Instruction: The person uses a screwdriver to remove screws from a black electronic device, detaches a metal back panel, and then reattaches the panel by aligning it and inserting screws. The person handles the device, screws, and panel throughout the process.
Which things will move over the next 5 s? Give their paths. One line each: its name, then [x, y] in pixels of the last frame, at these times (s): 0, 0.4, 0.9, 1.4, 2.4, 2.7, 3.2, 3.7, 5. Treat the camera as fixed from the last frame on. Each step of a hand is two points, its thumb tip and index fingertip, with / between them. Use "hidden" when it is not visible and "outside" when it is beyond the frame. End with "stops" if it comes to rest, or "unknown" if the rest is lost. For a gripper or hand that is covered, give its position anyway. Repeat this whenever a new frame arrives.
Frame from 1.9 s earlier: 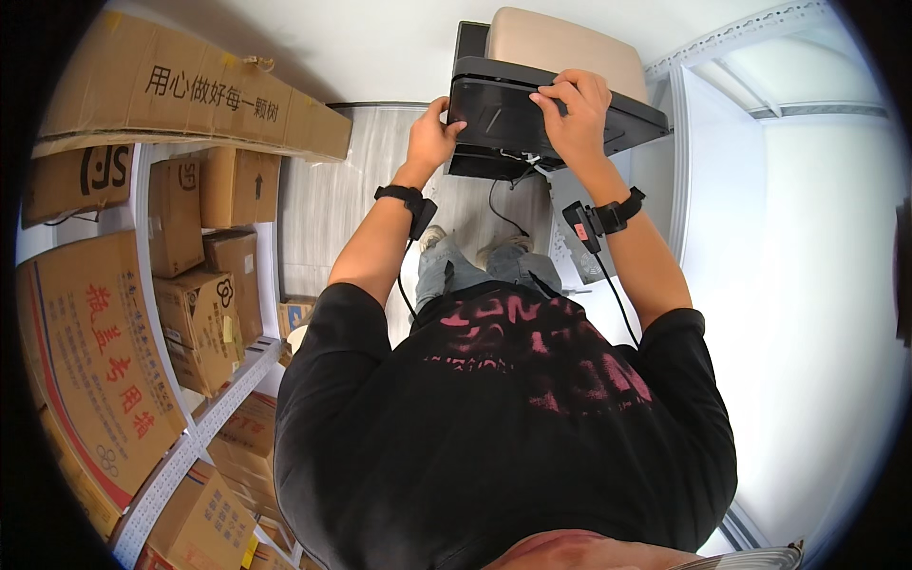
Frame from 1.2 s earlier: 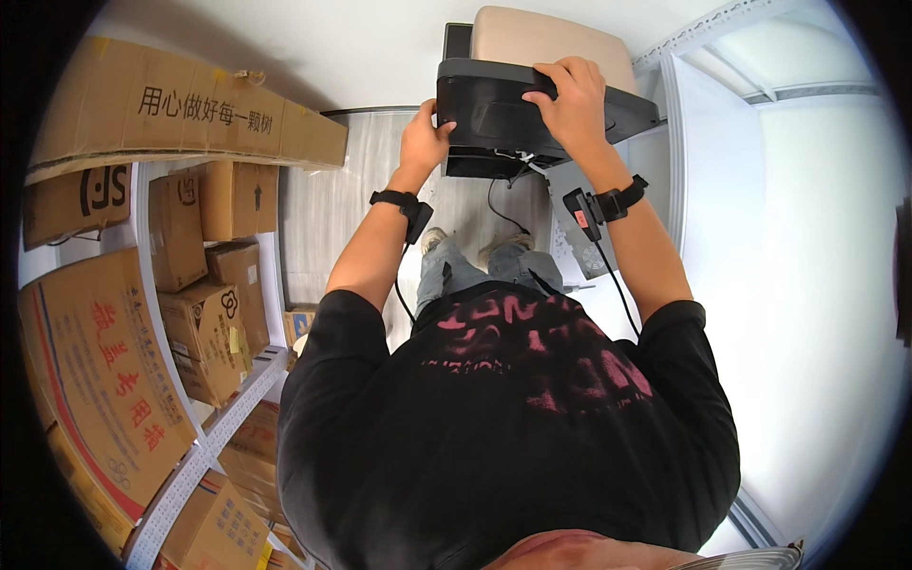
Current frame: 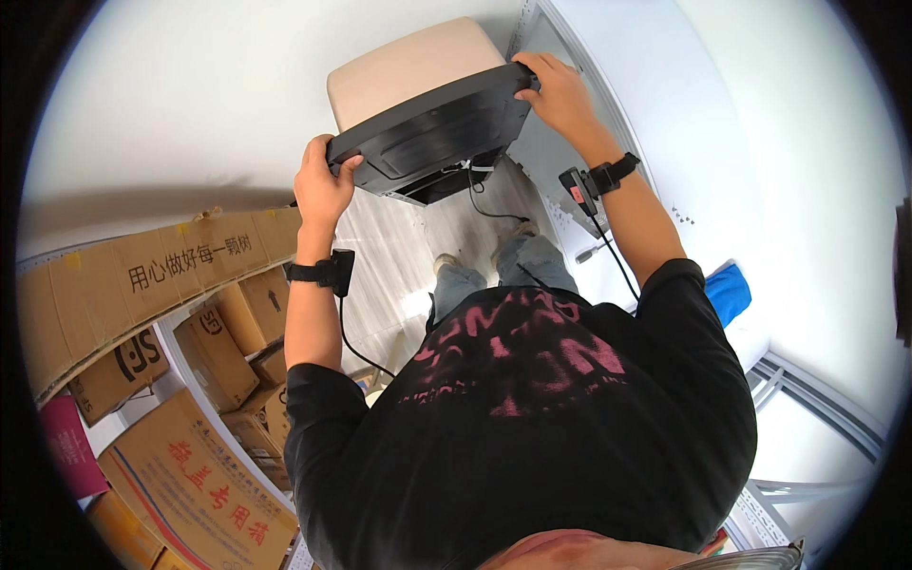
screwdriver with gray and white handle: hidden hidden hidden hidden [599, 256] [599, 256] [592, 251] [601, 256] [645, 287]
left hand: [359, 154]/[333, 141] [358, 157]/[330, 146] [356, 159]/[329, 137] [354, 159]/[325, 132] [541, 223]/[547, 214] [555, 251]/[557, 243] [544, 225]/[545, 222] [540, 225]/[540, 222] [659, 199]/[659, 194]
right hand: [519, 93]/[518, 61] [520, 95]/[518, 64] [519, 101]/[518, 57] [519, 104]/[524, 56] [588, 286]/[595, 277] [581, 276]/[581, 274] [585, 252]/[588, 259] [591, 255]/[589, 258] [641, 313]/[646, 295]

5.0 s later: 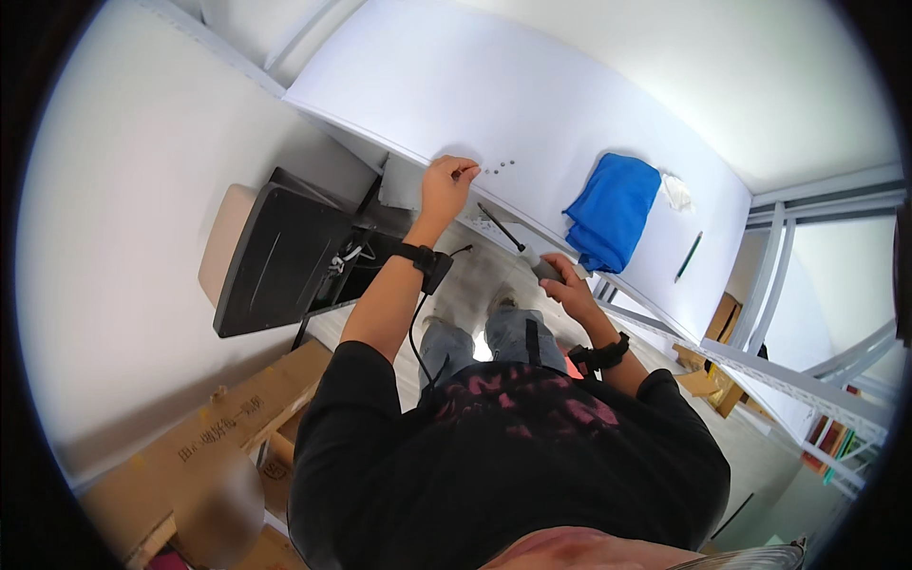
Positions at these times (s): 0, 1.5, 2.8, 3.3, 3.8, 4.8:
screwdriver with gray and white handle: [527, 255] [310, 300] [304, 280] [303, 282] stops
small metal screw: [476, 171] [245, 273] [251, 260] stops
left hand: [476, 170]/[473, 165] [246, 285]/[260, 281] [255, 271]/[240, 247] stops
right hand: [543, 281]/[541, 260] [331, 329]/[331, 305] [327, 306]/[340, 279] [326, 308]/[342, 281] stops

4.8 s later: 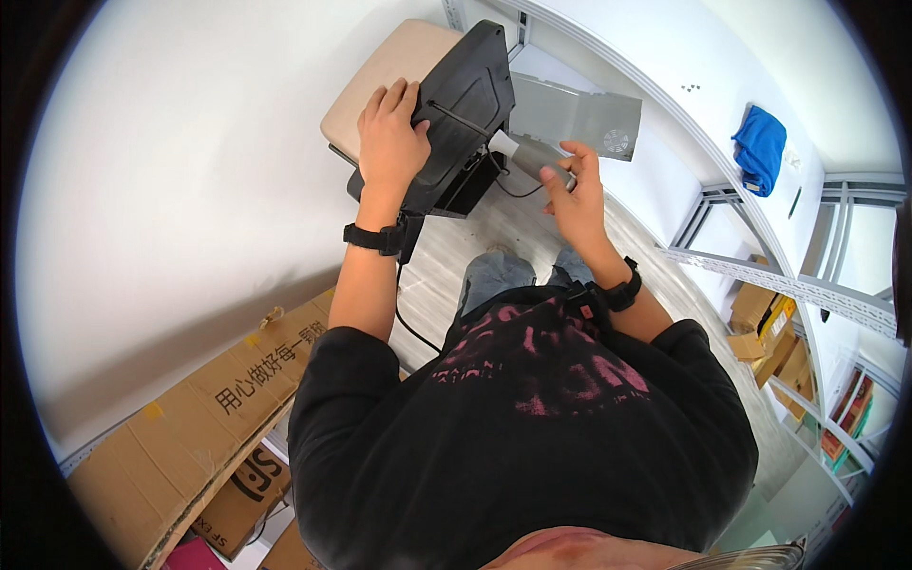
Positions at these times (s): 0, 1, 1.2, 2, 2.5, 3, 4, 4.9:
screwdriver with gray and white handle: [500, 142] [499, 146] [500, 145] [625, 142] [727, 133] [725, 116] [581, 95] [578, 90]
small metal screw: hidden hidden hidden hidden hidden [672, 89] [477, 79] [507, 35]
right hand: [544, 168]/[560, 147] [531, 177]/[540, 158] [532, 178]/[541, 154] [655, 168]/[652, 158] [747, 161]/[743, 151] [746, 143]/[742, 133] [627, 107]/[615, 93] [611, 111]/[601, 103]

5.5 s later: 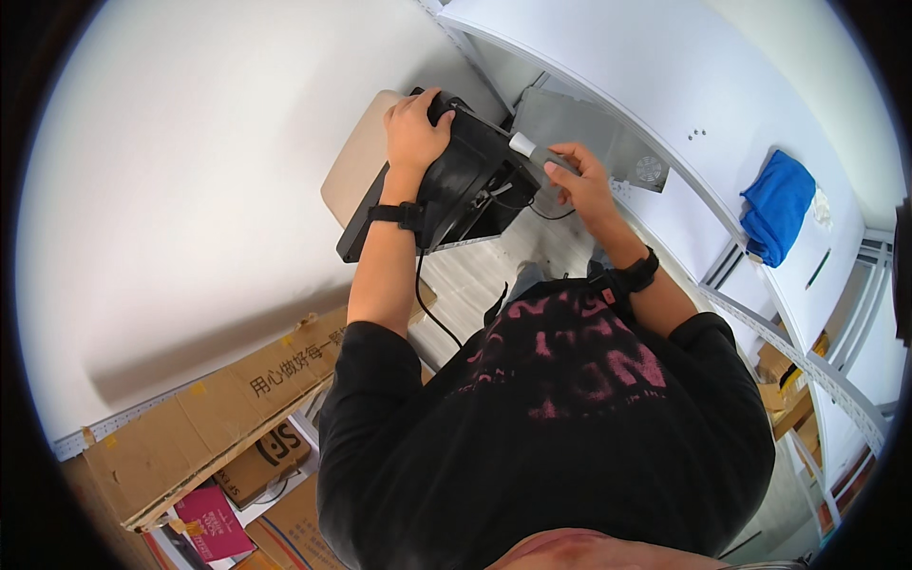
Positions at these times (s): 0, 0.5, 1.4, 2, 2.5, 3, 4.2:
right hand: [547, 164]/[548, 153] [543, 172]/[553, 146] [554, 160]/[572, 141] [551, 160]/[570, 136] [546, 160]/[571, 137] [544, 166]/[566, 145] [538, 157]/[543, 157]

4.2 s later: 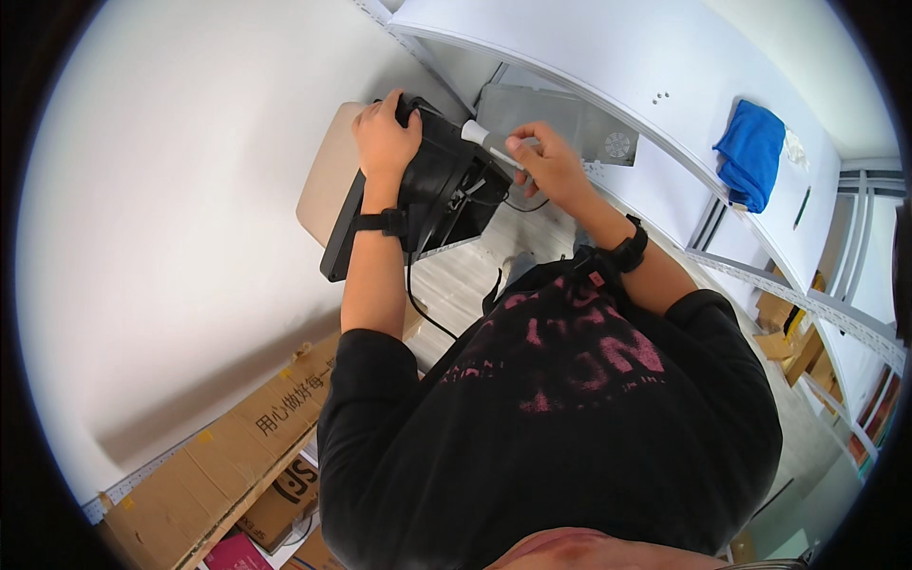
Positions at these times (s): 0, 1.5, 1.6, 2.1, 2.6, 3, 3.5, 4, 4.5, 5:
screwdriver with gray and white handle: [475, 133] [677, 138] [657, 133] [521, 189] [440, 278] [414, 295] [400, 293] [392, 292] [391, 289] [384, 298]
small metal screw: hidden [611, 85] [581, 88] [418, 217] [374, 280] [355, 263] [345, 259] [336, 271] [335, 268] [331, 280]
left hand: [413, 112]/[398, 94] [611, 85]/[614, 88] [570, 79]/[579, 83] [406, 224]/[409, 217] [367, 284]/[372, 278] [350, 269]/[358, 262] [347, 268]/[352, 260] [345, 270]/[351, 263] [349, 258]/[328, 241] [348, 255]/[330, 239]
right hand: [508, 143]/[512, 143] [705, 166]/[698, 152] [690, 156]/[681, 141] [565, 175]/[547, 170] [478, 285]/[465, 261] [446, 323]/[443, 297] [429, 319]/[431, 294] [420, 319]/[422, 295] [426, 319]/[432, 287] [419, 318]/[429, 291]

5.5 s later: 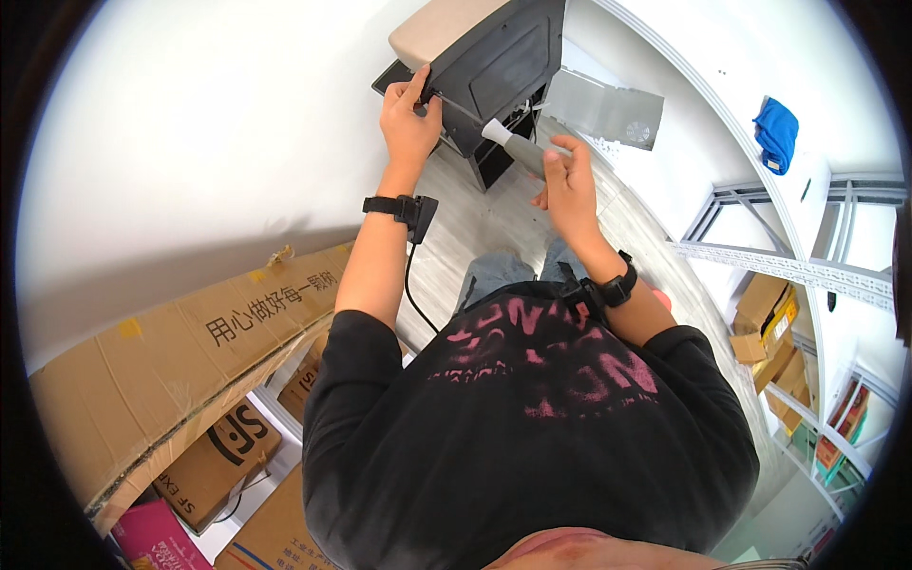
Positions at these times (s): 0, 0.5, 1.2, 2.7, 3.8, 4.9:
screwdriver with gray and white handle: [496, 131] [502, 129] [498, 134] [494, 130] [736, 162] [664, 95]
small metal screw: hidden hidden hidden hidden [719, 72] [589, 56]
left hand: [434, 99]/[430, 68] [436, 99]/[431, 68] [433, 99]/[430, 69] [432, 99]/[428, 69] [707, 76]/[706, 66] [568, 59]/[577, 59]
right hand: [532, 163]/[550, 140] [541, 155]/[558, 135] [534, 159]/[552, 140] [544, 151]/[535, 171] [750, 195]/[746, 182] [692, 109]/[680, 98]

